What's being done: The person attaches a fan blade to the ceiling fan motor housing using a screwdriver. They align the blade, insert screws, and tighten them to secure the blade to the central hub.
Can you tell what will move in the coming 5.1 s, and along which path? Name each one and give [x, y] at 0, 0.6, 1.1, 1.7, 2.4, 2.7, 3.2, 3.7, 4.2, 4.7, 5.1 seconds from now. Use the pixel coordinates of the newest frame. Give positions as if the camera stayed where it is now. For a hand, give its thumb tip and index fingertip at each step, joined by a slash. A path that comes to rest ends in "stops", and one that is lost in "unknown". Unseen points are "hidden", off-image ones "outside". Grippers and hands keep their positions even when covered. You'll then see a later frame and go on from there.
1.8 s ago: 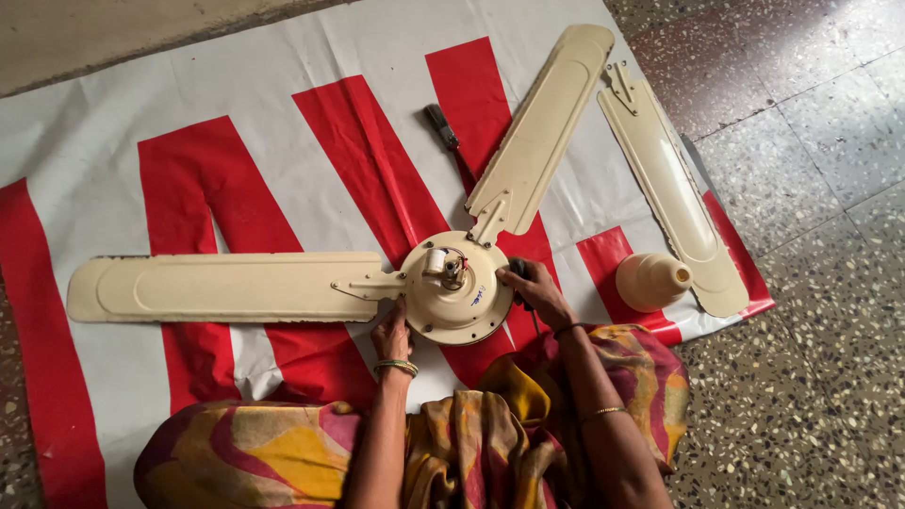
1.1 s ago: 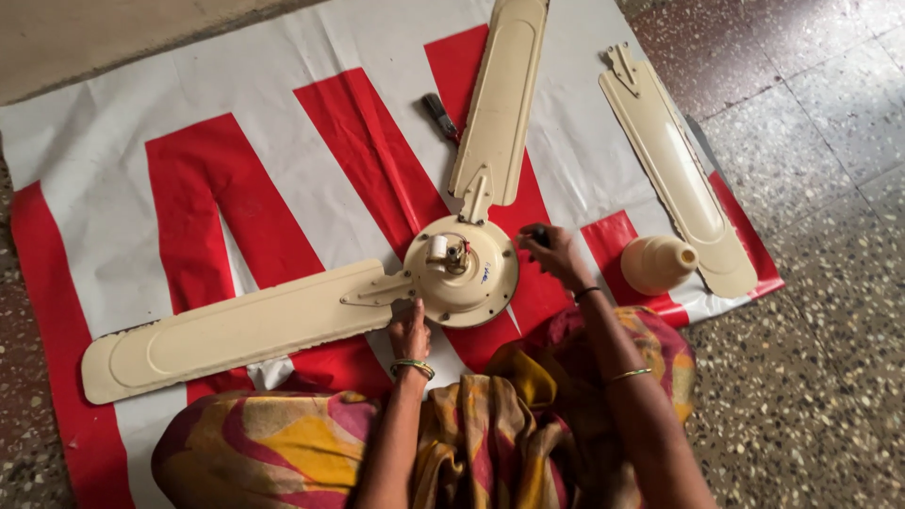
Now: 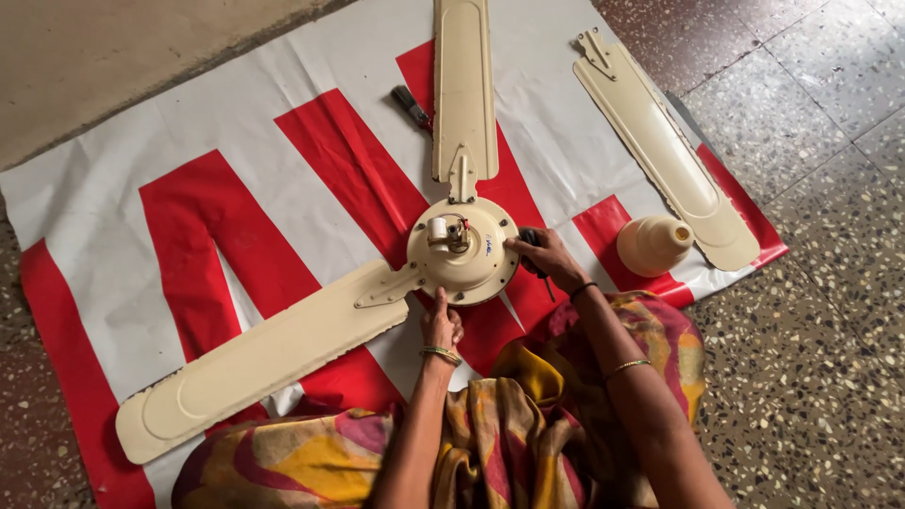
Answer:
black-handled screwdriver: [534, 247] [533, 240] [577, 266] hidden hidden hidden [600, 269] stops
red-handled paintbrush: [416, 112] [416, 112] [416, 112] [416, 112] [360, 111] [296, 211] [359, 233] stops
cream cone-shaped fan canopy: [653, 245] [653, 245] [653, 245] [653, 245] [653, 245] [653, 245] [657, 259] [724, 271] [773, 370] [780, 362] [780, 362]
left hand: [440, 287]/[451, 307] [448, 291]/[462, 304] [441, 306]/[460, 313] [451, 314]/[464, 320] [467, 313]/[468, 336] [482, 315]/[486, 336] [471, 312]/[477, 334] [484, 322]/[487, 342] [470, 332]/[478, 344] [467, 342]/[473, 352] [449, 335]/[456, 351]
right hand: [508, 241]/[510, 250] [508, 235]/[510, 236] [566, 274]/[569, 257] [520, 236]/[525, 216] [397, 145]/[399, 110] [353, 182]/[336, 163] [656, 255]/[674, 234] [728, 281]/[758, 273] [780, 376]/[810, 372] [705, 261]/[759, 228] [696, 259]/[745, 220]

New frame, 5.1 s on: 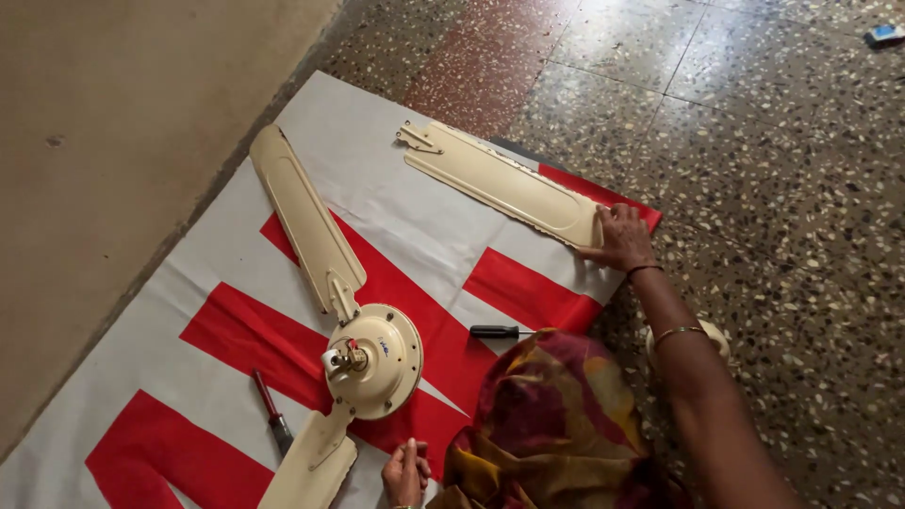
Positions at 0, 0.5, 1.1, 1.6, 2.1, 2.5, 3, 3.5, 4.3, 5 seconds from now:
separate cream fan blade: [509, 187] [509, 187] [518, 207] [521, 272] [512, 304] [486, 297] [333, 420] [421, 330] [577, 299] [578, 282]
black-handled screwdriver: [499, 332] [499, 332] [499, 332] [499, 332] [499, 332] [499, 332] [488, 292] [515, 299] hidden hidden
left hand: [411, 436]/[426, 446] [412, 436]/[427, 443] [428, 414]/[442, 418] [497, 322]/[514, 338] [521, 314]/[526, 317] [512, 356]/[521, 383] [359, 472]/outside [454, 416]/[472, 419] [409, 426]/[420, 423] [402, 396]/[401, 396]
right hand: [579, 257]/[599, 204] [588, 246]/[592, 221] [587, 263]/[591, 262] [591, 313]/[583, 294] [576, 430]/[563, 393] [591, 254]/[587, 238] [501, 283]/[499, 281] [451, 303]/[456, 314] [515, 273]/[547, 269] [523, 252]/[549, 250]

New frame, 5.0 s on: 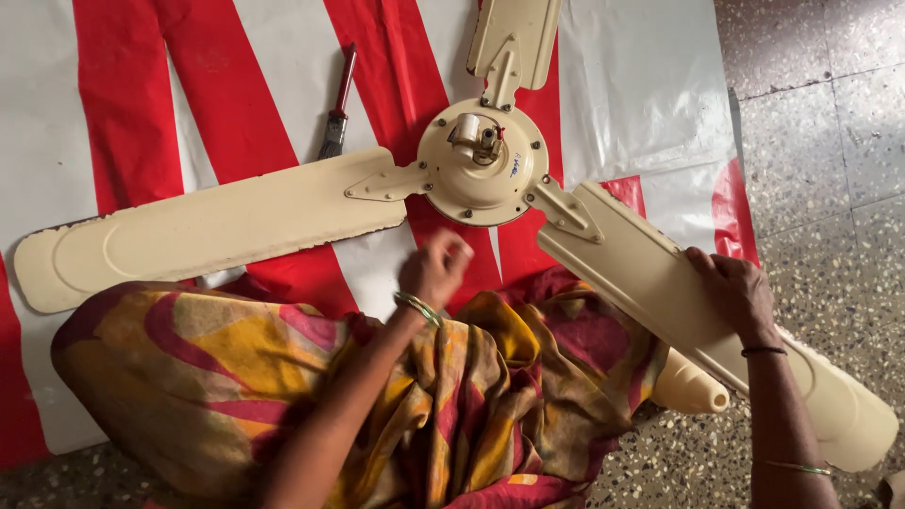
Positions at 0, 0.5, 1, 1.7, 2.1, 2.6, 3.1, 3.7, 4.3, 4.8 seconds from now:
cream fan motor with two attached blades: [482, 161] [485, 161] [497, 161] [510, 159] stops
separate cream fan blade: [707, 322] [726, 314] [732, 299] [687, 272] [663, 268] stops
left hand: [469, 248]/[458, 243] [422, 199]/[396, 181] [438, 205]/[410, 194] [422, 208]/[410, 194] [452, 235]/[453, 230] [458, 222]/[481, 236] [484, 249]/[497, 261] [485, 265]/[490, 270] [481, 264]/[488, 269] [491, 263]/[495, 268]
right hand: [693, 253]/[699, 268] [720, 251]/[725, 260] [714, 238]/[721, 256] [681, 222]/[685, 236] [669, 228]/[676, 247] [570, 249]/[571, 238] [487, 286]/[484, 271] [601, 240]/[595, 234] [551, 252]/[545, 260] [620, 219]/[621, 221]

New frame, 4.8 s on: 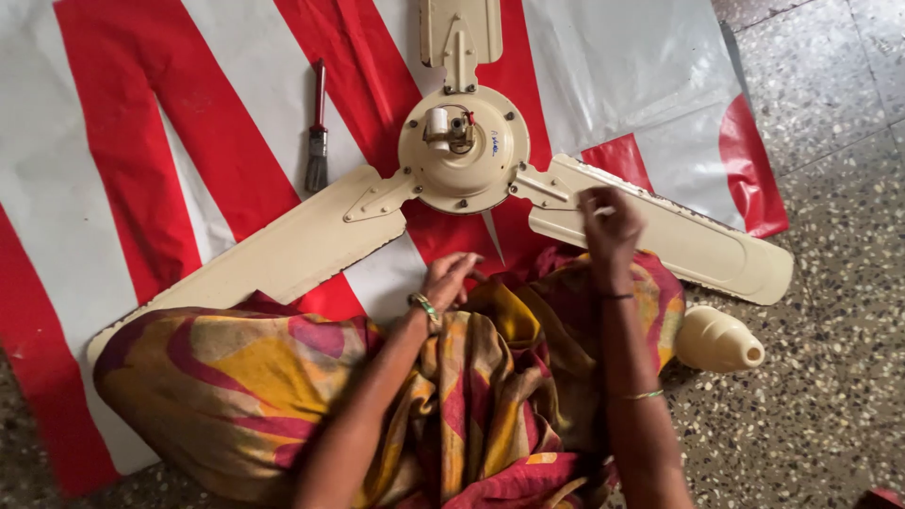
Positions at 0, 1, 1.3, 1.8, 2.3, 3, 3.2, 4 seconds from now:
separate cream fan blade: [658, 232] [651, 238] [649, 238] [652, 244] [656, 242] [654, 257] stops
left hand: [471, 256]/[479, 261] [530, 222]/[539, 239] [530, 224]/[538, 238] [498, 246]/[510, 252] [475, 251]/[485, 254] [517, 257]/[518, 260] [520, 246]/[525, 256] [519, 241]/[526, 250]
right hand: [583, 191]/[585, 193] [595, 174]/[605, 175] [594, 175]/[604, 175] [615, 192]/[621, 190] [597, 209]/[591, 208] [574, 183]/[590, 179] [567, 189]/[582, 188] [567, 187]/[581, 188]

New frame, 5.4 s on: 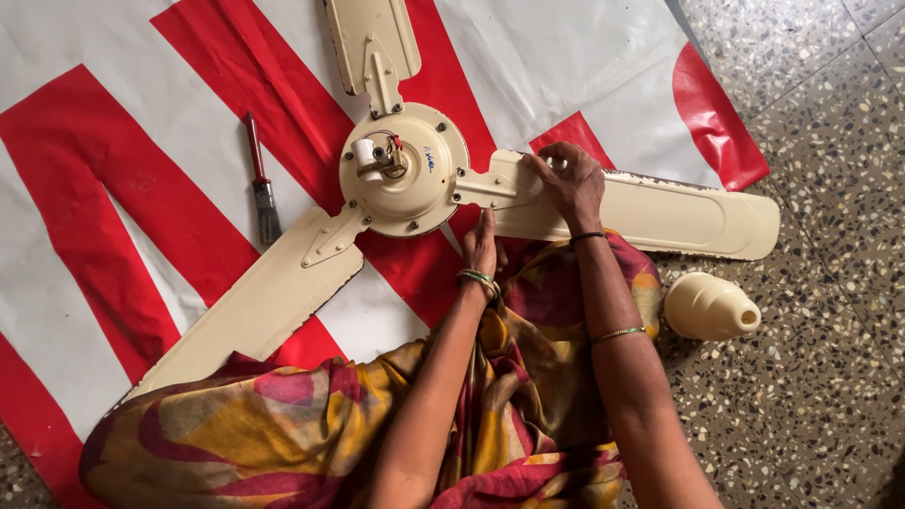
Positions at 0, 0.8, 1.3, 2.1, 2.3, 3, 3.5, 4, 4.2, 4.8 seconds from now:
separate cream fan blade: [622, 209] [612, 201] [613, 208] [641, 202] [640, 198] [662, 192] [729, 202] [697, 222] [681, 216] [699, 216]
left hand: [488, 208]/[495, 239] [474, 203]/[482, 230] [430, 255]/[448, 257] [446, 259]/[455, 254] [445, 269]/[455, 263] [440, 275]/[451, 272] [516, 193]/[527, 200] [499, 181]/[505, 205] [496, 185]/[505, 207] [500, 188]/[518, 196]
right hand: [526, 160]/[542, 158] [489, 244]/[480, 249] [501, 235]/[488, 233] [528, 215]/[522, 218] [551, 202]/[553, 208] [591, 192]/[585, 196] [571, 205]/[569, 227] [546, 207]/[547, 241] [542, 207]/[544, 242] [494, 259]/[494, 261]

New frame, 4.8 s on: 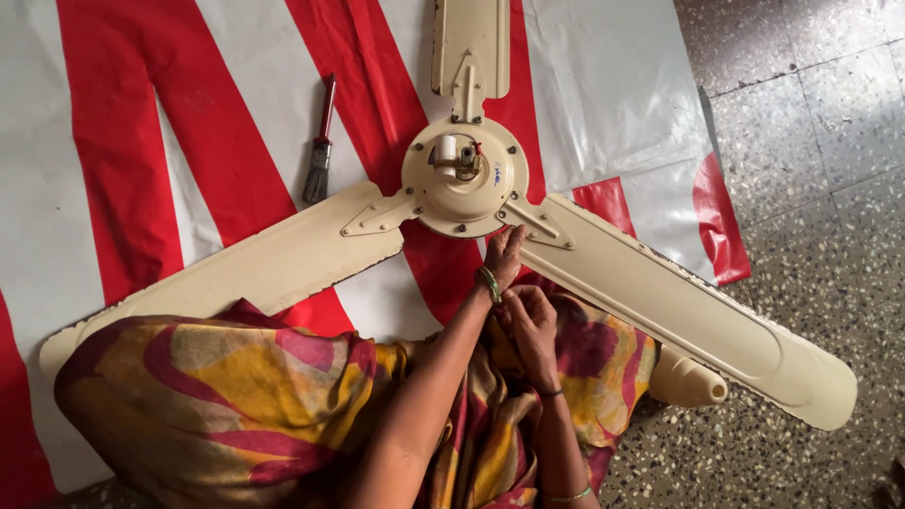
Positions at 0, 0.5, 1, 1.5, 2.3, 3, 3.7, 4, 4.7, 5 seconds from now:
left hand: [521, 227]/[532, 240] [521, 228]/[534, 240] [526, 223]/[530, 247] [525, 221]/[538, 239] [534, 227]/[526, 252] [534, 229]/[543, 242] [536, 228]/[539, 249] [537, 228]/[541, 246] [537, 228]/[549, 243] [540, 230]/[554, 240]
right hand: [510, 291]/[508, 293] [658, 233]/[664, 232] [643, 252]/[657, 251] [640, 249]/[650, 243] [643, 247]/[657, 249] [556, 226]/[554, 220] [533, 192]/[533, 185] [545, 193]/[542, 186] [520, 192]/[516, 187] [516, 190]/[512, 188]

